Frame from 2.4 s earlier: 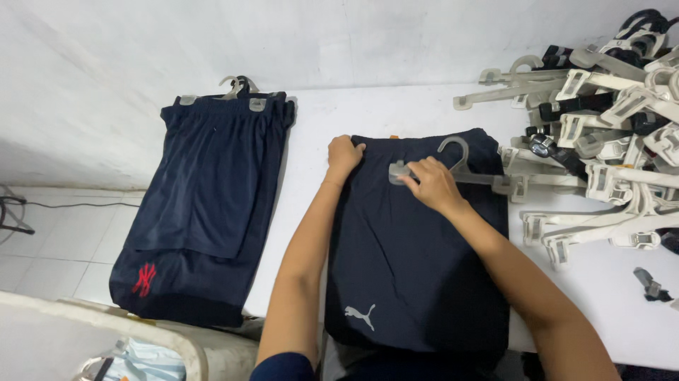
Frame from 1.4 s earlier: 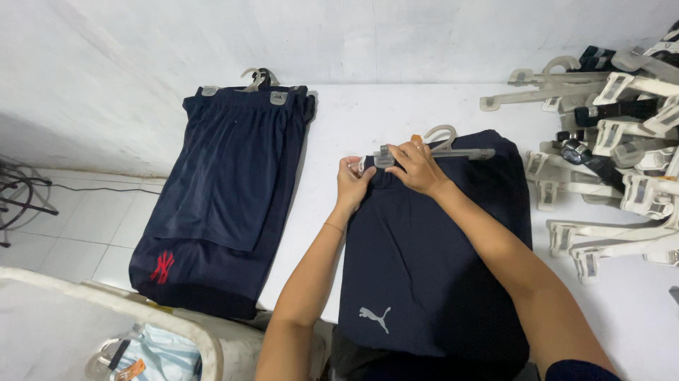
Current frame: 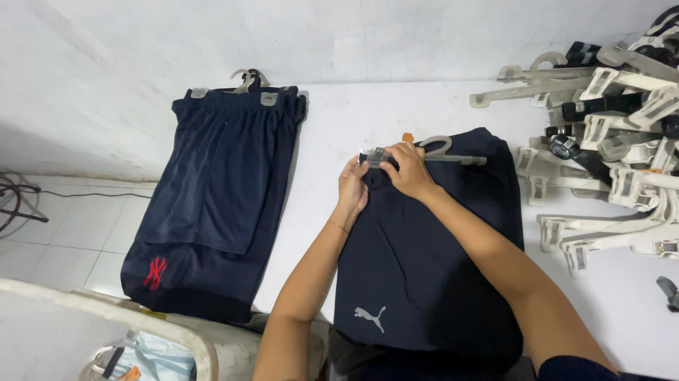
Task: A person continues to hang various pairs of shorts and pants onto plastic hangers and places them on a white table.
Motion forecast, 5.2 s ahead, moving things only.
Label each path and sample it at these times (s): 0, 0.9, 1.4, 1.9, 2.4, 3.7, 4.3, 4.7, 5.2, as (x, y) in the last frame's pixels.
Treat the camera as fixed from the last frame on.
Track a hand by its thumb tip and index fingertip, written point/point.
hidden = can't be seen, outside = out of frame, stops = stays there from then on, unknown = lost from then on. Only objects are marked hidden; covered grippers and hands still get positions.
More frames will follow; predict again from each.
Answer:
navy shorts with white Puma logo: (426, 250) (427, 251) (431, 250) (441, 253) (437, 253) (442, 259) (440, 257) (439, 257) (434, 257)
translucent grey clip hanger: (426, 158) (428, 159) (424, 156) (420, 153) (421, 157) (421, 154) (426, 160) (430, 152) (430, 144)
left hand: (367, 163)/(363, 157) (371, 161)/(369, 162) (360, 163)/(362, 167) (466, 167)/(467, 141) (465, 170)/(464, 149) (466, 152)/(456, 136) (473, 167)/(470, 146) (463, 178)/(452, 162) (436, 177)/(436, 152)
right hand: (380, 164)/(384, 152) (381, 167)/(379, 157) (464, 162)/(479, 144) (474, 164)/(475, 144) (474, 151)/(476, 147) (488, 157)/(499, 149) (500, 145)/(508, 148) (485, 154)/(504, 153) (484, 155)/(504, 153)

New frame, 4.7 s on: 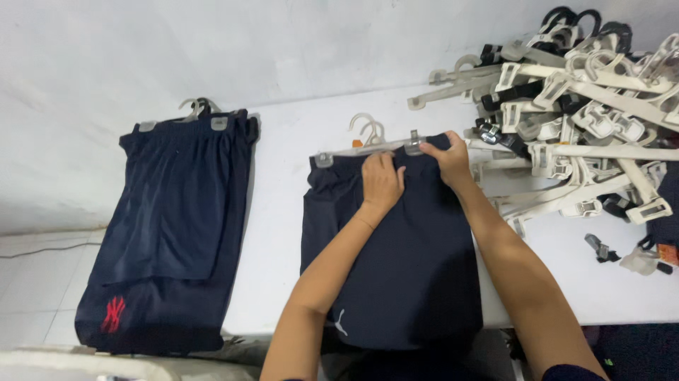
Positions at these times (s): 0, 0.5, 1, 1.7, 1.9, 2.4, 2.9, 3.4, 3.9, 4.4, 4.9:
navy shorts with white Puma logo: (395, 246) (389, 246) (391, 248) (392, 248) (390, 250) (393, 252) (392, 254) (392, 251) (388, 224) (366, 233) (254, 222)
translucent grey clip hanger: (370, 149) (369, 142) (371, 148) (367, 157) (365, 160) (366, 161) (366, 163) (367, 151) (370, 117) (336, 122) (269, 115)
left hand: (404, 169)/(391, 156) (381, 172)/(376, 149) (391, 164)/(376, 161) (400, 154)/(399, 145) (395, 153)/(398, 152) (398, 156)/(398, 156) (405, 168)/(399, 159) (404, 214)/(393, 182) (321, 284)/(297, 279) (308, 333)/(304, 325) (153, 332)/(174, 316)
right hand: (419, 145)/(435, 142) (417, 146)/(434, 141) (422, 144)/(437, 141) (418, 147)/(433, 141) (410, 156)/(413, 134) (402, 174)/(406, 147) (402, 174)/(406, 156) (416, 149)/(409, 141) (420, 123)/(410, 113) (382, 124)/(374, 115) (312, 120)/(308, 114)

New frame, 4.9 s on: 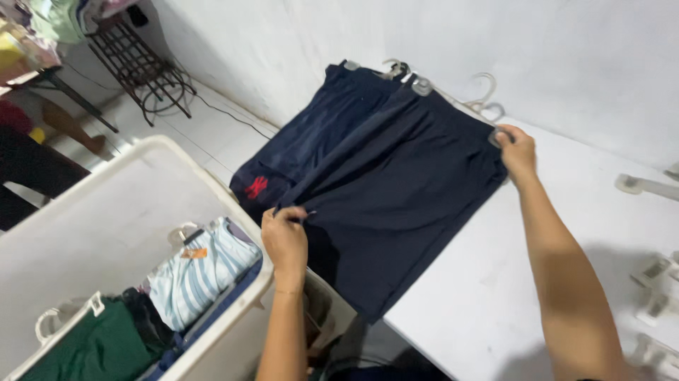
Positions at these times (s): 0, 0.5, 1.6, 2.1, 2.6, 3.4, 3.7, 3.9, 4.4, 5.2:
navy shorts with white Puma logo: (390, 190) (332, 144) (328, 143) (329, 152) (330, 166) (372, 209) (408, 245) (429, 258) (429, 258) (417, 252)
translucent grey clip hanger: (460, 107) (392, 66) (383, 72) (393, 92) (404, 117) (476, 211) (546, 278) (582, 318) (576, 311) (559, 302)
stack of dark shorts on hangers: (313, 138) hidden (311, 160) (323, 164) (323, 177) (362, 221) (399, 252) (419, 261) (420, 261) (410, 257)
left hand: (284, 220)/(302, 220) (254, 138)/(232, 137) (377, 139)/(355, 123) (375, 134)/(349, 124) (383, 167)/(360, 146) (492, 254)/(477, 207) (557, 351)/(555, 284) outside/(591, 336) outside/(593, 339) outside
right hand: (498, 134)/(498, 126) (423, 84)/(424, 80) (406, 99)/(428, 91) (423, 137)/(433, 120) (431, 170)/(439, 152) (470, 281)/(500, 259) (508, 360)/(555, 345) outside (643, 351)/(647, 340) (594, 248)/(559, 236)

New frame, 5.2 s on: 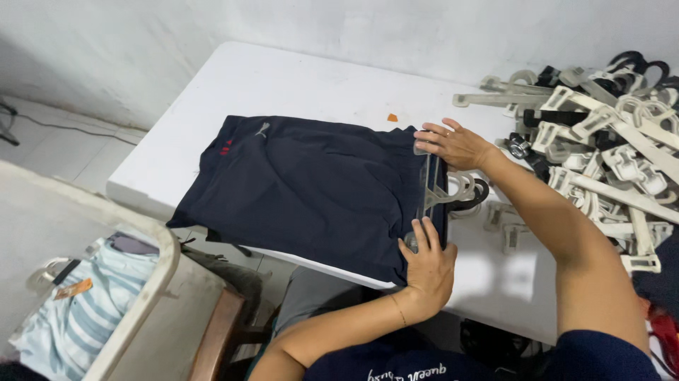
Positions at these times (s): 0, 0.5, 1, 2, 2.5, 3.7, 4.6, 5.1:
navy shorts with white Puma logo: (316, 193) (313, 193) (334, 194) hidden hidden hidden hidden hidden
translucent grey clip hanger: (429, 193) (415, 189) (436, 191) hidden hidden hidden hidden hidden
stack of dark shorts on hangers: (310, 197) (308, 197) (330, 199) (332, 181) (322, 175) (328, 185) (283, 163) (188, 159)
left hand: (443, 250)/(445, 253) (433, 245)/(435, 242) (452, 279)/(449, 243) (253, 181)/(254, 178) (242, 193)/(208, 193) (299, 195)/(296, 203) (244, 183)/(228, 178) (136, 194)/(137, 194)
right hand: (443, 147)/(417, 145) (437, 156)/(412, 145) (471, 174)/(433, 151) (330, 107)/(305, 107) (310, 115)/(300, 85) (339, 134)/(349, 142) (299, 106)/(299, 106) (210, 99)/(226, 110)

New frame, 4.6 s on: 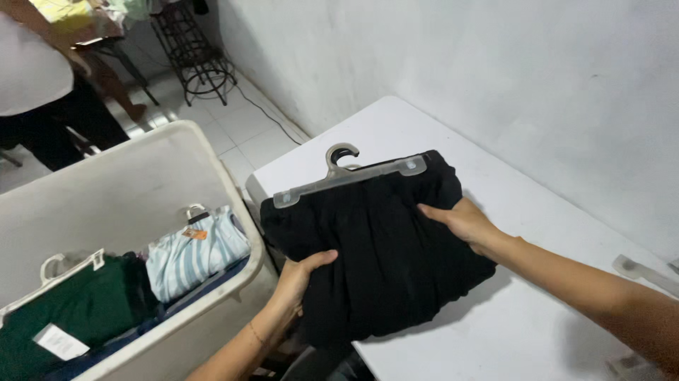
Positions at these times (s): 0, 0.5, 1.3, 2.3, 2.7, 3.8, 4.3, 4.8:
stack of dark shorts on hangers: (377, 252) (301, 217) (171, 208) (134, 219) (160, 229) (188, 244) (177, 242) (177, 245)
left hand: (334, 254)/(326, 236) (254, 225)/(257, 220) (125, 215)/(127, 220) (103, 237)/(100, 241) (125, 236)/(140, 247) (141, 232)/(157, 245) (182, 267)/(176, 236) (193, 282)/(197, 248)
right hand: (419, 207)/(421, 202) (345, 173)/(353, 185) (207, 160)/(230, 162) (145, 192)/(175, 189) (173, 198)/(203, 199) (206, 212)/(191, 196) (200, 210)/(190, 211) (193, 229)/(170, 215)

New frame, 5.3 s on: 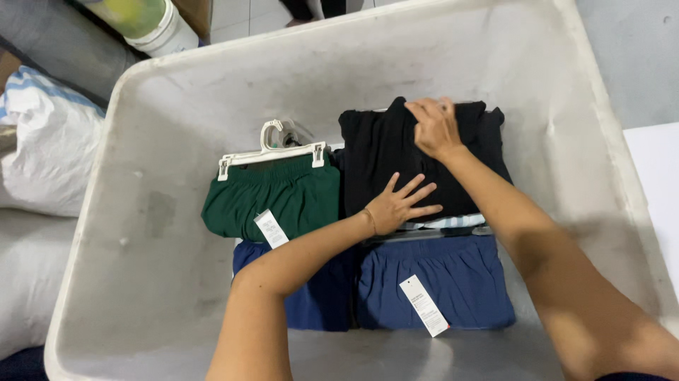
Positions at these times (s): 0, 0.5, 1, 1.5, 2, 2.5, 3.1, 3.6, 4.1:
stack of dark shorts on hangers: (422, 164) (426, 169) (425, 178) (423, 198) (439, 228) (439, 228) hidden hidden hidden
left hand: (409, 208)/(441, 208) (403, 184)/(388, 139) (409, 185)/(392, 146) (465, 262)/(478, 214) (559, 369)/(549, 350) outside outside outside outside
right hand: (421, 121)/(406, 105) (410, 134)/(439, 102) (428, 132)/(445, 111) (461, 194)/(469, 162) (552, 266)/(540, 237) outside outside outside outside

